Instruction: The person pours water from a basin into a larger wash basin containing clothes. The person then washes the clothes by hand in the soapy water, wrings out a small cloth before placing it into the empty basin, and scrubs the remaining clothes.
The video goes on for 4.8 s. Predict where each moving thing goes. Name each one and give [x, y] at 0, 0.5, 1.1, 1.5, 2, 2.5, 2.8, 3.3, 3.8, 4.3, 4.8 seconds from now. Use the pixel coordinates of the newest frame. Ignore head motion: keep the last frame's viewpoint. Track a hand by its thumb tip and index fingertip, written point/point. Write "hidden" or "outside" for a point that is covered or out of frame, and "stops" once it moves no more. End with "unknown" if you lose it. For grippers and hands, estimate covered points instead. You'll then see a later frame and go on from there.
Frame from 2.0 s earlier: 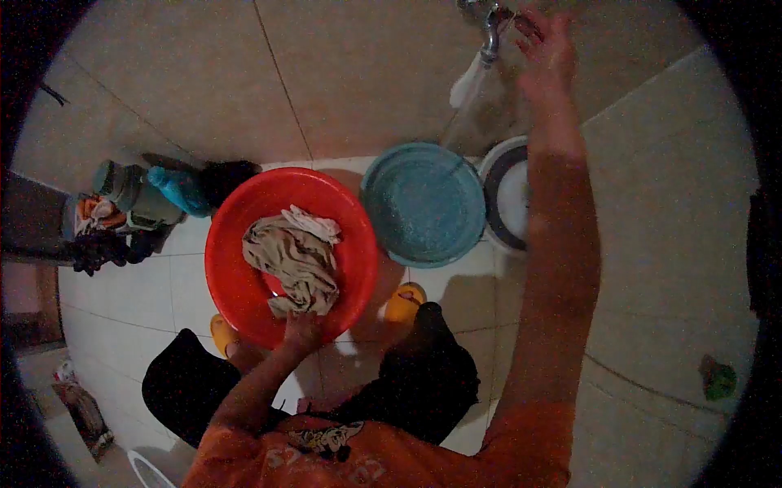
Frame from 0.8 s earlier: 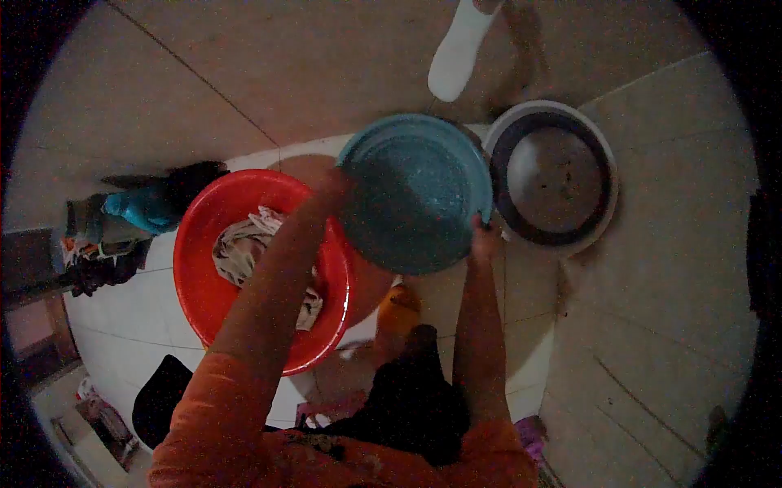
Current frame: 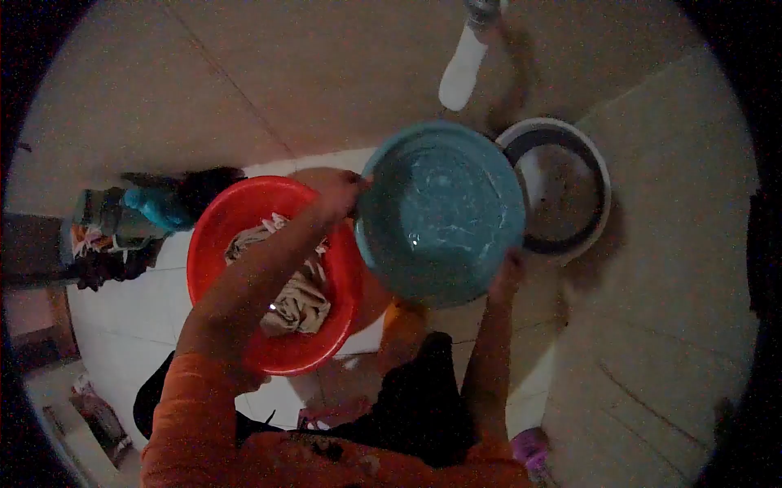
blue plastic basin: [440, 213] [387, 247] [336, 241] [340, 229] [321, 226] [272, 231] [381, 203] [444, 201] [443, 180] [441, 184] [427, 180]
large red wash basin: [275, 273] [275, 273] [275, 273] [275, 273] [275, 273] [275, 273] [275, 273] [286, 259] [284, 266] [291, 270] [291, 264]
left hand: [371, 178]/[365, 185] [290, 268]/[286, 259] [265, 283]/[263, 280] [291, 278]/[296, 275] [302, 269]/[304, 267] [262, 262]/[263, 251] [271, 267]/[271, 255] [316, 340]/[314, 325] [299, 347]/[301, 340] [311, 349]/[312, 346] [304, 343]/[305, 334]
right hand: [508, 251]/[508, 248] [490, 250]/[487, 249] [350, 239]/[371, 224] [305, 248]/[323, 225] [230, 326]/[228, 304] [287, 301]/[265, 276] [411, 253]/[416, 239] [440, 260]/[450, 248] [439, 221]/[443, 210] [448, 213]/[453, 214] [324, 214]/[329, 201]

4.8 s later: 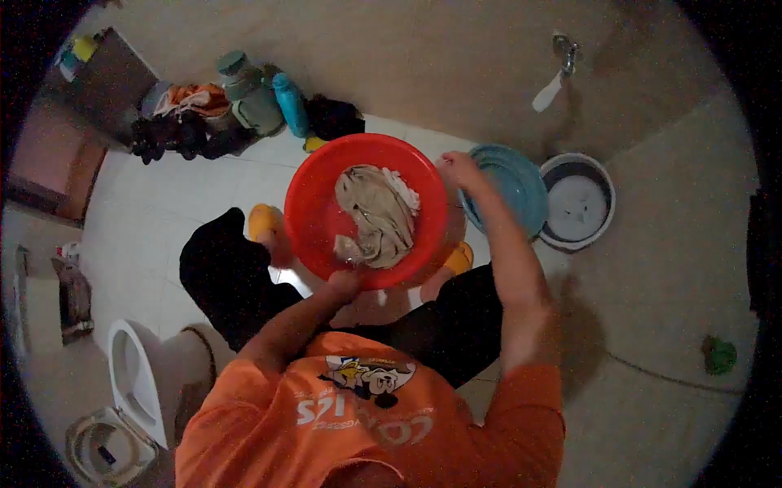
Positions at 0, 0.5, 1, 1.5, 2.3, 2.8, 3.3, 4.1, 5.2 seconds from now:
beige garment: [375, 218] [362, 207] [362, 209] [352, 207] [348, 205] [355, 232] [352, 202] [357, 228] [348, 213]
left hand: [356, 286]/[359, 278] [357, 262]/[359, 252] [350, 277]/[352, 275] [324, 222]/[307, 212] [328, 211]/[334, 195] [326, 224]/[338, 209] [354, 226]/[355, 192] [353, 244]/[352, 232] [338, 242]/[346, 225]
right hand: [439, 161]/[444, 155] [369, 243]/[380, 224] [371, 238]/[391, 207] [345, 249]/[342, 247] [376, 215]/[381, 208] [390, 233]/[391, 224] [372, 223]/[377, 193] [372, 218]/[376, 200] [356, 244]/[364, 215]

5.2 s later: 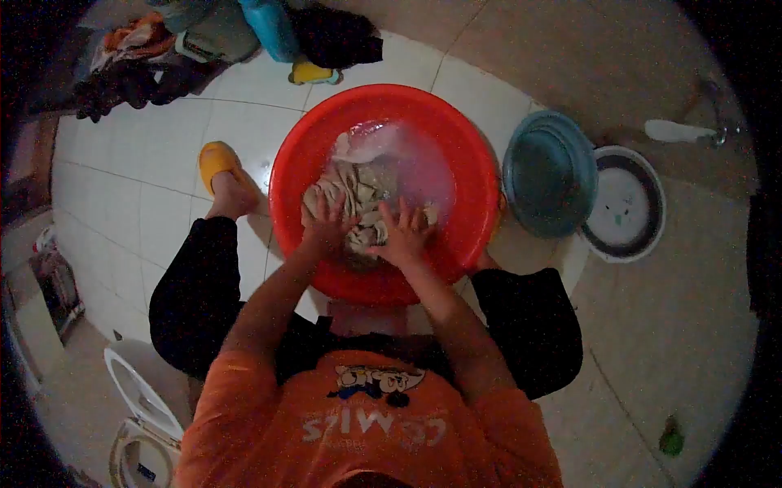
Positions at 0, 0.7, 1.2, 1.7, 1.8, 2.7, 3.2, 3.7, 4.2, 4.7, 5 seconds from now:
beige garment: [363, 207] [369, 203] [374, 217] [371, 220] [369, 221] [377, 216] stops
small white cloth: [367, 144] [367, 144] [367, 144] [355, 154] [352, 159] [347, 213] [364, 230] [355, 253] [342, 242] [373, 226] [370, 197]
left hand: [346, 242]/[358, 216] [353, 233]/[355, 212] [364, 223]/[362, 201] [365, 215]/[368, 200] [360, 211]/[364, 197] [355, 175]/[376, 177] [364, 215]/[372, 214] [339, 219]/[348, 216] [361, 231]/[374, 227] [347, 219]/[347, 215] [326, 189]/[327, 182]
right hand: [372, 247]/[385, 207] [387, 213]/[387, 203] [385, 233]/[388, 200] [377, 157]/[376, 133] [374, 159]/[365, 138] [324, 252]/[337, 233] [357, 222]/[363, 222] [339, 260]/[352, 238] [342, 242]/[358, 237] [392, 239]/[388, 216] [408, 211]/[414, 191]

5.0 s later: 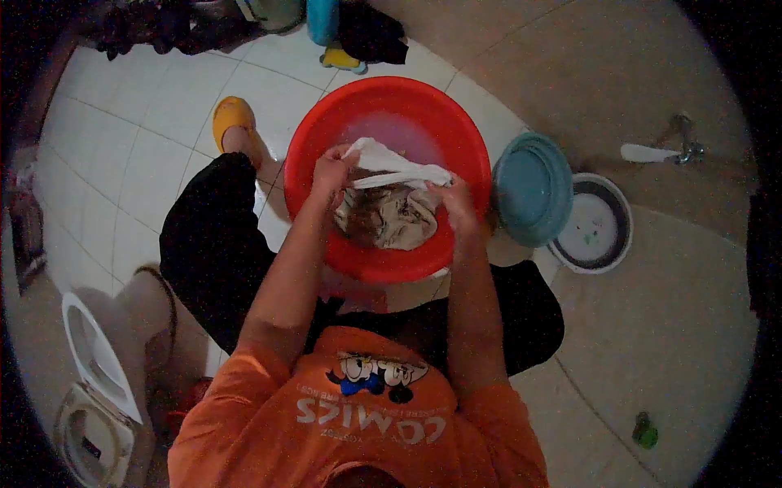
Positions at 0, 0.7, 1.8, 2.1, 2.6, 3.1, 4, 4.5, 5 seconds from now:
small white cloth: [393, 167] [420, 161] [357, 203] [411, 162] [421, 155] [411, 160] [404, 187] [417, 156] [375, 175]
left hand: [356, 152]/[355, 148] [365, 176]/[362, 165] [385, 174]/[397, 176] [385, 147]/[394, 151] [375, 156]/[377, 162] [380, 155]/[388, 162] [401, 163]/[409, 168] [372, 155]/[376, 161] [377, 136]/[393, 143]
right hand: [427, 185]/[431, 169] [412, 163]/[416, 159] [373, 174]/[380, 170] [437, 152]/[432, 157] [409, 169]/[410, 162] [404, 158]/[408, 152] [413, 156]/[421, 157] [419, 170]/[419, 166] [369, 176]/[375, 171]

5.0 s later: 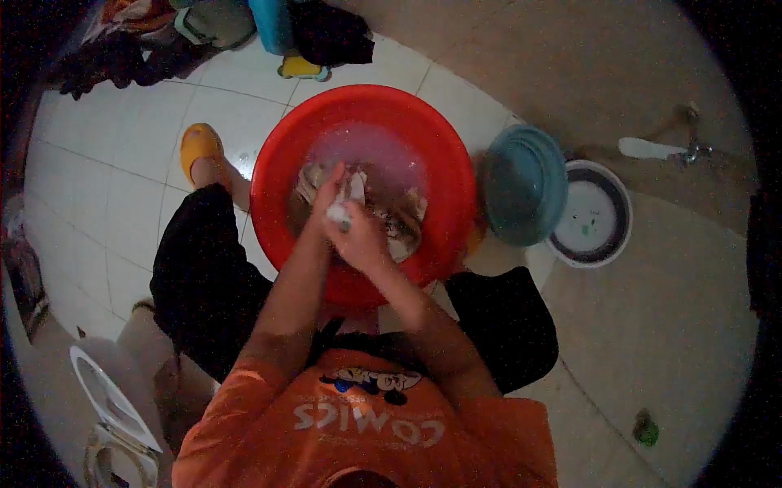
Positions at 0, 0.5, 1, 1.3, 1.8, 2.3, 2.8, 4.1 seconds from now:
small white cloth: [345, 205] [359, 220] [394, 156] [402, 166] [354, 200] [367, 212] [414, 156] [325, 197]
left hand: [342, 163]/[361, 167] [363, 187]/[371, 189] [343, 173]/[351, 176] [348, 174]/[356, 177] [346, 184]/[362, 180] [348, 183]/[368, 185] [335, 168]/[344, 163] [334, 202]/[360, 190]
right hand: [333, 219]/[339, 210] [358, 182]/[365, 185] [395, 176]/[404, 168] [394, 173]/[401, 171] [349, 186]/[362, 176] [376, 199]/[383, 191] [423, 154]/[429, 141] [323, 209]/[321, 201]

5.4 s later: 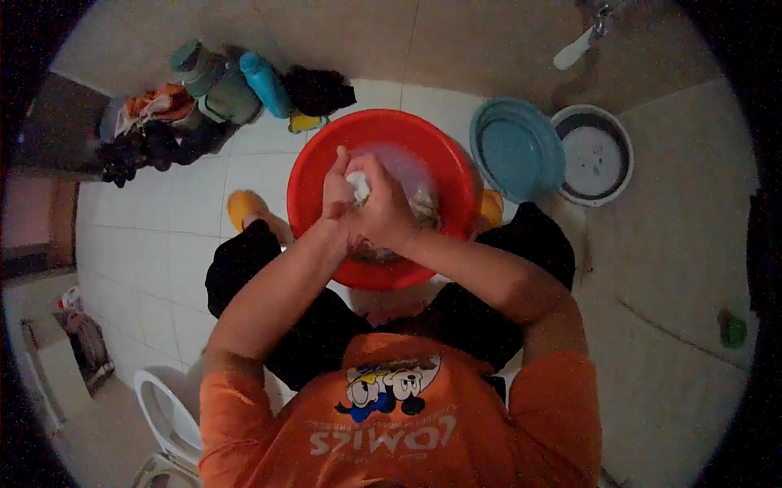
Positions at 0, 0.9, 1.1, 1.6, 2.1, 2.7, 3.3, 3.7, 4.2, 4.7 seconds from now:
small white cloth: [358, 187] [359, 158] [369, 139] [353, 127] [357, 111] [353, 117] [357, 128] [360, 128] [358, 122] [353, 123]
left hand: [335, 147]/[366, 159] [338, 126]/[362, 132] [353, 130]/[361, 119] [315, 105]/[329, 105] [282, 103]/[305, 91] [307, 107]/[312, 106] [301, 109]/[307, 105] [313, 114]/[316, 116] [307, 108]/[309, 114] [299, 113]/[288, 121]
right hand: [329, 206]/[348, 171] [353, 123]/[351, 131] [366, 121]/[358, 116] [379, 113]/[371, 106] [405, 102]/[406, 89] [406, 109]/[406, 97] [394, 112]/[391, 114] [396, 112]/[400, 106] [399, 107]/[400, 100] [400, 107]/[396, 97]

